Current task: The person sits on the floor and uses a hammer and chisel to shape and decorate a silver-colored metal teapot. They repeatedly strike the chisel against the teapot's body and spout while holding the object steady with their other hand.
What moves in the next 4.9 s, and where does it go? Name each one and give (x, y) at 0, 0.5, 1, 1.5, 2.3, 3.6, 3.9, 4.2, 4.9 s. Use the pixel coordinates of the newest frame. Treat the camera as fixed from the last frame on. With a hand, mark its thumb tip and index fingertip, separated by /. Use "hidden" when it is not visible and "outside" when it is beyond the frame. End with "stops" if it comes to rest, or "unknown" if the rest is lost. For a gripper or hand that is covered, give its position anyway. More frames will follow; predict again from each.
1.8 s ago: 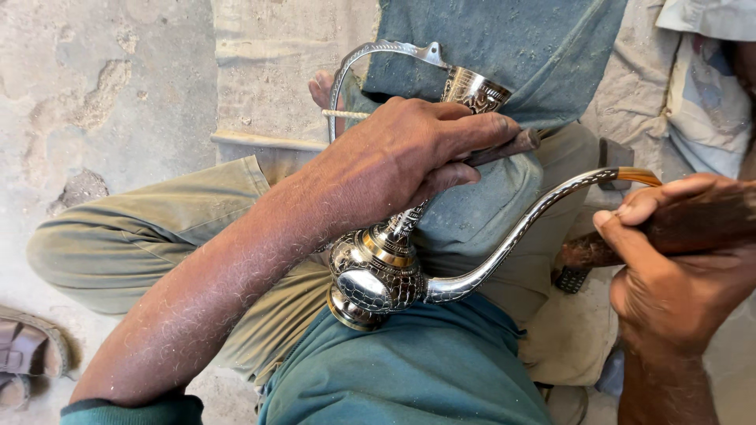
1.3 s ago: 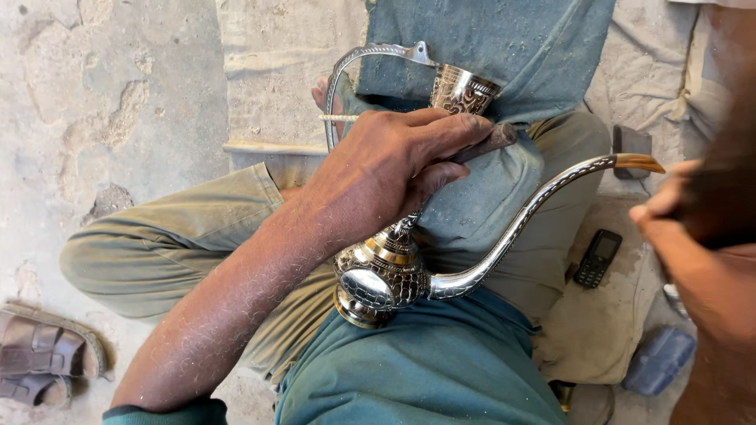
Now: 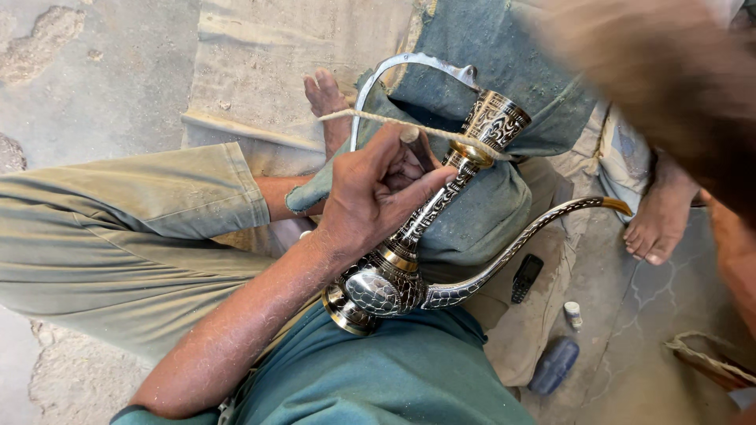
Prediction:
small metal chisel: (419, 151) (415, 150) (418, 151) (422, 149) (431, 150) (429, 148) (428, 147) (415, 148) (527, 201)
dark wooden mallet stick: (661, 89) (512, 90) (515, 104) (491, 95) (506, 105) (502, 105) (519, 60) (543, 95) (598, 247)
left hand: (442, 175)/(407, 166) (442, 177)/(410, 172) (443, 174)/(415, 162) (448, 174)/(425, 167) (451, 174)/(435, 157) (451, 171)/(440, 149) (451, 172)/(440, 149) (444, 166)/(427, 153) (504, 214)/(552, 186)
right hand: (652, 199)/(686, 139) (664, 108)/(627, 52) (620, 122)/(591, 53) (617, 132)/(600, 47) (603, 127)/(571, 45) (610, 136)/(558, 75) (591, 120)/(553, 62) (617, 123)/(600, 91) (550, 296)/(575, 286)

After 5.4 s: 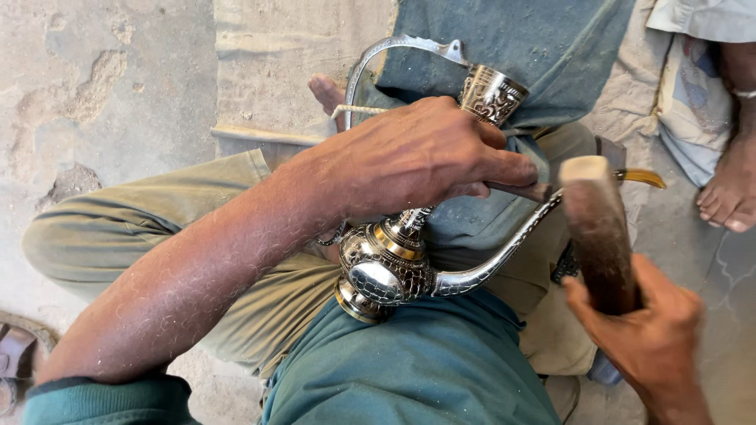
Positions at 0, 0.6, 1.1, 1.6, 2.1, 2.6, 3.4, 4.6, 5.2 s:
small metal chisel: (514, 189) (429, 193) (457, 208) (531, 331) (400, 232) (495, 154) (516, 178) (401, 112) (408, 109)
dark wooden mallet stick: (599, 236) (517, 318) (517, 318) (517, 318) (517, 318) (505, 271) (650, 270) (522, 39) outside
left hand: (495, 202)/(552, 169) (439, 195)/(438, 160) (462, 213)/(461, 177) (531, 377)/(542, 331) (429, 256)/(412, 208) (484, 181)/(518, 128) (505, 156)/(548, 153) (425, 140)/(398, 101) (428, 139)/(403, 95)
right hand: (579, 283)/(602, 282) (516, 297)/(548, 267) (449, 314)/(495, 264) (630, 294)/(664, 281) (584, 299)/(621, 273) (480, 277)/(508, 226) (547, 285)/(567, 290) (595, 105)/(629, 43) (567, 72)/outside

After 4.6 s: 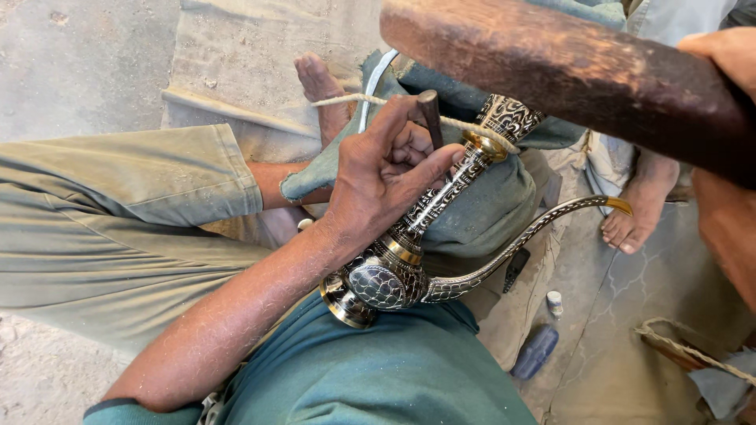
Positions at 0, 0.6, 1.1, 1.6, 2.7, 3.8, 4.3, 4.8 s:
engraved silver teapot: (410, 233) (410, 233) (410, 233) (410, 233) (424, 221) (536, 334) (499, 334) (477, 307)
small metal chisel: (433, 122) (443, 121) (436, 132) hidden (329, 192) hidden hidden (663, 15)
dark wooden mallet stick: (579, 77) (675, 51) outside (501, 293) hidden hidden (604, 338) (604, 338)
white rope loop: (449, 122) (449, 122) (449, 122) (576, 159) (542, 74) (542, 74) (527, 87) (687, 85)
left hand: (454, 154)/(433, 110) (457, 154)/(440, 106) (463, 151)/(448, 110) (504, 143)/(508, 111) (366, 182)/(350, 180) outside/(586, 412) (492, 80)/(526, 52) (717, 34)/(699, 9)
right hand: (619, 147)/(662, 100) (602, 114)/(634, 52) (671, 233)/(741, 198) (485, 288)/(490, 272) (447, 253)/(427, 250) (482, 315)/(469, 281) (469, 336)/(465, 304) (458, 300)/(431, 272)

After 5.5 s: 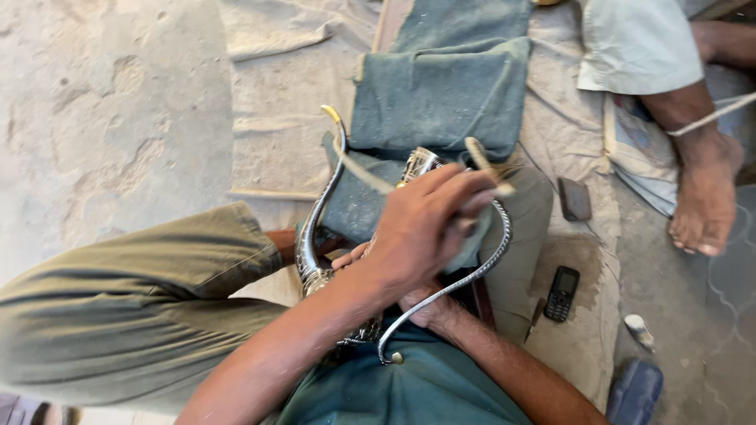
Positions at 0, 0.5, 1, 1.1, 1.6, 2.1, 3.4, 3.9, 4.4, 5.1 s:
engraved silver teapot: (360, 266) (369, 261) (399, 265) (406, 267) (396, 257) (393, 272) stops
small metal chisel: hidden hidden hidden hidden hidden hidden (392, 374) (394, 125) (445, 110) (450, 119)
dark wooden mallet stick: (483, 305) (483, 305) (483, 305) hidden hidden hidden (484, 322) (554, 304) (722, 228) outside
white rope loop: (472, 159) (370, 237) (415, 229) (419, 224) (408, 223) (403, 241) (397, 240) stops
left hand: (466, 218)/(484, 183) (282, 215)/(296, 200) (317, 167)/(320, 170) (320, 154)/(324, 155) (324, 163)/(328, 158) (317, 196)/(321, 192) (369, 357)/(381, 341) (411, 152)/(410, 117) (449, 141)/(448, 89) (448, 146)/(459, 84)
right hand: (388, 267)/(362, 260) (383, 256)/(361, 256) (432, 261)/(407, 263) (433, 260)/(407, 257) (420, 277)/(400, 258) (419, 295)/(402, 285) (477, 321)/(487, 293) (554, 340)/(550, 305) (642, 251)/(676, 210) outside

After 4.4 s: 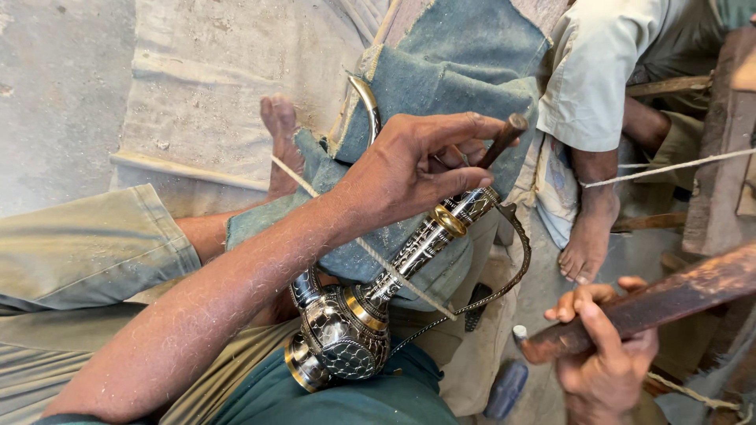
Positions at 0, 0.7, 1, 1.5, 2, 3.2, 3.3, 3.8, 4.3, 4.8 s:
small metal chisel: (496, 146) (516, 168) (523, 163) (526, 165) (525, 169) (519, 162) (516, 162) (506, 159) (455, 112) (487, 134)
dark wooden mallet stick: (644, 307) (745, 187) outside outside (680, 213) outside (700, 205) outside (613, 265) (696, 292)
left hand: (488, 181)/(509, 126) (504, 197)/(543, 136) (505, 195)/(544, 132) (507, 196)/(547, 135) (506, 199)/(549, 146) (498, 195)/(542, 137) (499, 193)/(542, 137) (495, 190)/(535, 129) (462, 152)/(465, 91) (478, 170)/(502, 110)
right hand: (583, 309)/(608, 279) (677, 286)/(697, 247) (694, 266)/(724, 217) (703, 275)/(717, 241) (693, 274)/(698, 259) (723, 262)/(740, 236) (738, 277)/(744, 238) outside (576, 275)/(580, 257) (669, 277)/(700, 234)

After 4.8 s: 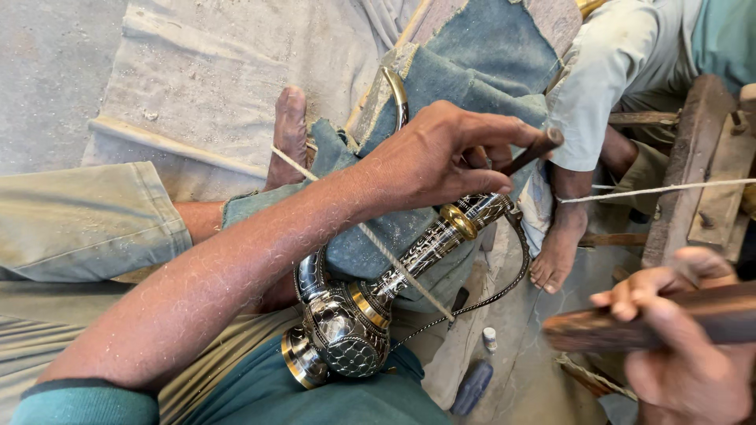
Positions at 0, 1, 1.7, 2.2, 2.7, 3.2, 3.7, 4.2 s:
small metal chisel: (526, 157) (514, 195) (514, 196) (511, 199) (510, 201) (512, 203) stops
dark wooden mallet stick: (661, 321) (686, 268) (735, 272) (752, 277) (663, 290) (721, 295) outside (641, 300)
left hand: (509, 189)/(545, 138) (495, 219)/(543, 168) (492, 220)/(534, 179) (493, 221)/(531, 184) (496, 221)/(524, 190) (495, 221)/(533, 194) (499, 220)/(538, 196) (505, 218)/(531, 198)
right hand: (652, 308)/(680, 275) (642, 326)/(672, 311) (662, 333)/(694, 332) (663, 333)/(699, 341) (667, 339)/(704, 356) (672, 343)/(712, 369) (671, 345)/(705, 362) (676, 350)/(702, 348)

